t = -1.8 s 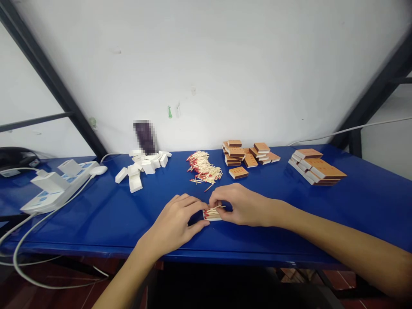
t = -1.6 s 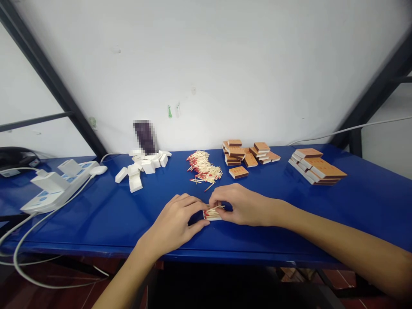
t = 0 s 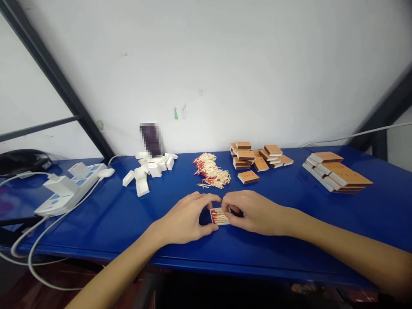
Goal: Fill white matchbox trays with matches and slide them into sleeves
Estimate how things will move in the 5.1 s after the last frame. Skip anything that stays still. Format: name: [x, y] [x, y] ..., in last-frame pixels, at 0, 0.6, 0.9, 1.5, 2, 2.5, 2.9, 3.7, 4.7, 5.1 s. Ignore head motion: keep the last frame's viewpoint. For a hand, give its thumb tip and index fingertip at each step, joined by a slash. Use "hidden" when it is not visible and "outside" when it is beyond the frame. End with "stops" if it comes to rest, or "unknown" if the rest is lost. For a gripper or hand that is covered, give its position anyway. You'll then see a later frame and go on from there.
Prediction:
white matchbox tray: [220, 216] [214, 182] [216, 182] [220, 199] [215, 205] [220, 211] stops
left hand: [216, 226]/[222, 205] [213, 209]/[218, 196] [214, 208]/[217, 196] [211, 216]/[216, 199] [196, 186]/[197, 185] [203, 187]/[205, 188] [215, 196]/[216, 197] [206, 187]/[212, 187] [211, 182]/[211, 184] [209, 184]/[210, 185]
right hand: [227, 214]/[230, 218] [225, 207]/[218, 203] [226, 210]/[216, 202] [220, 213]/[219, 209] [224, 206]/[224, 211] [228, 189]/[224, 190] [225, 192]/[220, 194] [223, 202]/[220, 198] [225, 194]/[225, 198] [225, 194]/[225, 198]

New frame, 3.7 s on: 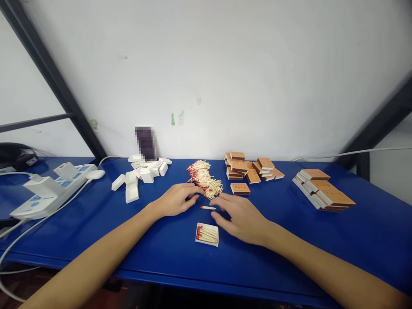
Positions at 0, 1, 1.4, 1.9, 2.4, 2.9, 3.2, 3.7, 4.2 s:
left hand: [198, 197]/[204, 197] [204, 192]/[204, 194] [202, 194]/[202, 195] [200, 205]/[201, 206] [197, 193]/[197, 197] [199, 205]/[202, 208] [201, 205]/[202, 207] [200, 194]/[197, 195] [195, 195]/[185, 198]
right hand: [214, 214]/[211, 210] [216, 206]/[216, 210] [217, 206]/[216, 210] [218, 212]/[218, 215] [215, 213]/[212, 208] stops

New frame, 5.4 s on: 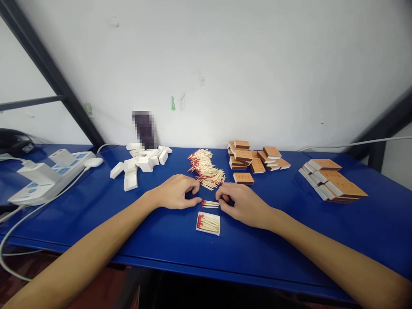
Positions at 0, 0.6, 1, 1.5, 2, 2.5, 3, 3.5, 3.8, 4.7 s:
left hand: [201, 200]/[193, 196] [196, 187]/[197, 186] [195, 185]/[200, 183] [196, 186]/[201, 186] [196, 185]/[202, 182] [196, 186]/[200, 186] [197, 185]/[197, 187] [200, 187]/[198, 189] stops
right hand: [223, 202]/[220, 204] [217, 201]/[214, 202] [215, 206]/[216, 208] [218, 196]/[209, 189] [218, 196]/[210, 191] [218, 196]/[210, 192] [218, 196]/[212, 194] [219, 196]/[210, 193] [218, 196]/[209, 191] [219, 195]/[212, 194]

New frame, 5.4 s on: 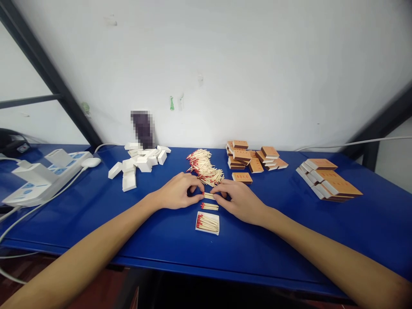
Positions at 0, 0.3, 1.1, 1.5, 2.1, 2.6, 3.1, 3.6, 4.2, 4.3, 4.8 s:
white matchbox tray: [207, 223] [207, 223] [207, 223] [207, 223] [207, 223] [207, 223] [207, 223] [208, 221] [208, 217] [210, 222] [210, 215]
bundle of red-tipped matches: [210, 207] [209, 204] [211, 199] [211, 199] [211, 198] [212, 198] [209, 209] [208, 218] hidden hidden hidden
left hand: [204, 197]/[203, 195] [206, 201]/[204, 198] [208, 201]/[207, 200] [206, 200]/[205, 200] [206, 199]/[205, 199] [208, 199]/[206, 198] [203, 211]/[202, 211] [202, 236]/[206, 213] [203, 233]/[200, 215] [203, 232]/[200, 215] [205, 225]/[199, 209]
right hand: [214, 195]/[211, 198] [212, 206]/[212, 200] [213, 199]/[214, 201] [214, 199]/[214, 202] [213, 198]/[211, 202] [216, 201]/[214, 204] [216, 211]/[212, 214] [214, 221]/[211, 223] [216, 219]/[215, 222] [216, 218]/[215, 221] [216, 222]/[208, 216]

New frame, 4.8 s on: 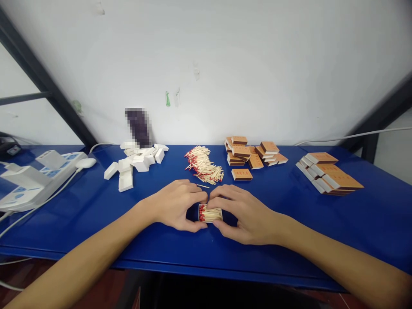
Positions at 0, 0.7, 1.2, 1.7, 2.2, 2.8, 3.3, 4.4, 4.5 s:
few loose red-tipped matches: [203, 186] [203, 186] [203, 186] [203, 186] [203, 186] [203, 186] [203, 186] [207, 196] [209, 197]
left hand: [206, 224]/[199, 208] [208, 230]/[199, 211] [208, 228]/[198, 210] [208, 228]/[198, 210] [207, 227]/[197, 209] [196, 185]/[199, 184] [197, 185]/[201, 179] [201, 190]/[200, 192] [204, 192]/[203, 193]
right hand: [217, 220]/[209, 215] [216, 222]/[211, 218] [215, 222]/[210, 217] [217, 221]/[210, 219] [216, 220]/[210, 217] [222, 189]/[213, 186] [220, 192]/[213, 187] [217, 192]/[218, 196] [215, 192]/[217, 196]

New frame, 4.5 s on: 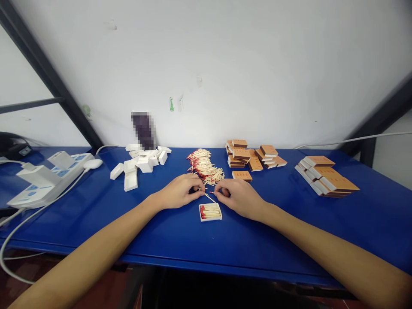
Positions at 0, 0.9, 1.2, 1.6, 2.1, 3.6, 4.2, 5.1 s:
left hand: [205, 193]/[204, 194] [204, 191]/[202, 190] [202, 188]/[202, 190] [199, 187]/[201, 188] [193, 186]/[197, 185] [196, 183]/[196, 185] [202, 192]/[204, 192] [200, 196]/[207, 194]
right hand: [216, 193]/[218, 197] [215, 196]/[215, 198] [217, 194]/[216, 198] [224, 196]/[223, 198] [232, 194]/[231, 196] [217, 196]/[213, 198] [219, 197]/[219, 199] [225, 193]/[220, 195]

